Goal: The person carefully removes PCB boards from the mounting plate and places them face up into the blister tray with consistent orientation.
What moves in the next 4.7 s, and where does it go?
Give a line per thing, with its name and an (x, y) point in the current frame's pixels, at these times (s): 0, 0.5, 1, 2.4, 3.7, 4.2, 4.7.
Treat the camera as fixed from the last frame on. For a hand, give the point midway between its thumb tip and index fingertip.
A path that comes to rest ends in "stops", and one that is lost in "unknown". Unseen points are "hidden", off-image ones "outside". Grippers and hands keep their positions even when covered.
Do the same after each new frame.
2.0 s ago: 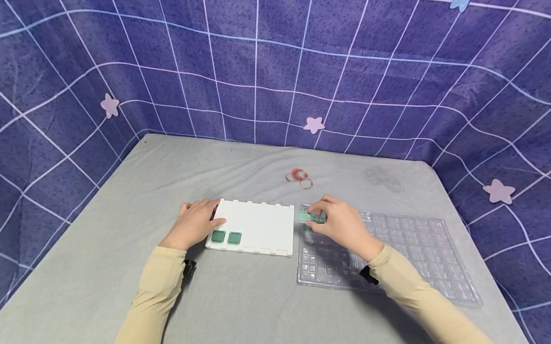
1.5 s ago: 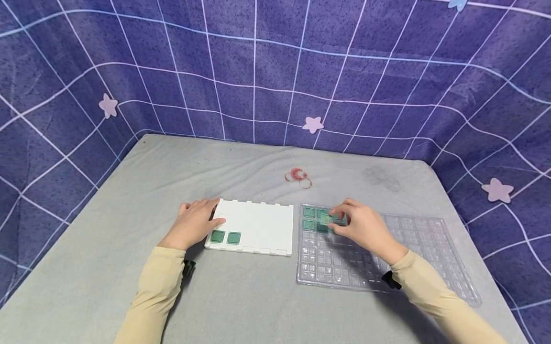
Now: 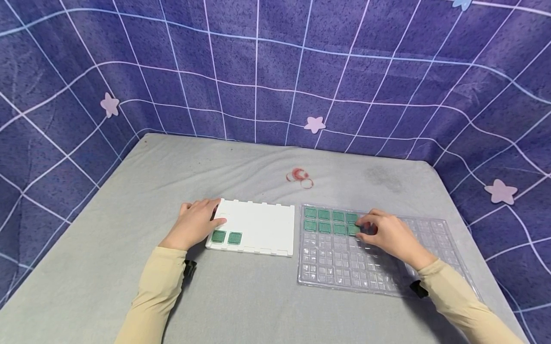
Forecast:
right hand: (351, 232) (353, 231) (351, 231) (319, 229) (238, 231) (231, 239) (231, 240)

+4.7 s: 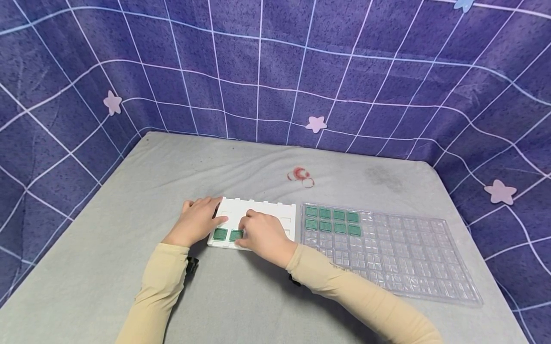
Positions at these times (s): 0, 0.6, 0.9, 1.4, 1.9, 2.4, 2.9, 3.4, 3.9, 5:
small green square PCB: (236, 235) (236, 235) (236, 235) (240, 235) (254, 236) (277, 234) (298, 232) (311, 237) stops
right hand: (233, 238) (233, 236) (235, 236) (238, 236) (252, 237) (274, 236) (294, 235) (307, 239) stops

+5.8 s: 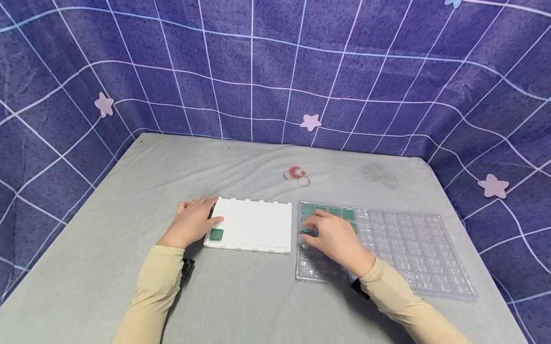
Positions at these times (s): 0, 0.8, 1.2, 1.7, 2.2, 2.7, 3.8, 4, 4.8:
small green square PCB: (216, 234) (216, 234) (216, 234) (216, 234) (217, 234) (216, 235) (225, 234) (232, 233) (276, 235)
right hand: (296, 234) (254, 230) (227, 229) (216, 236) (214, 238) (214, 237) (224, 236) (231, 235) (275, 237)

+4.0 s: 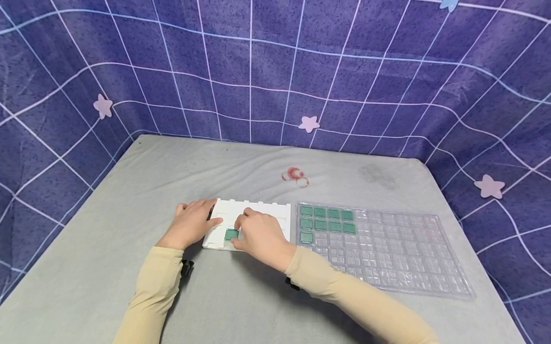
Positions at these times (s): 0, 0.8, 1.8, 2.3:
small green square PCB: (232, 234) (275, 236) (321, 236) (321, 239)
right hand: (230, 236) (274, 237) (319, 238) (318, 241)

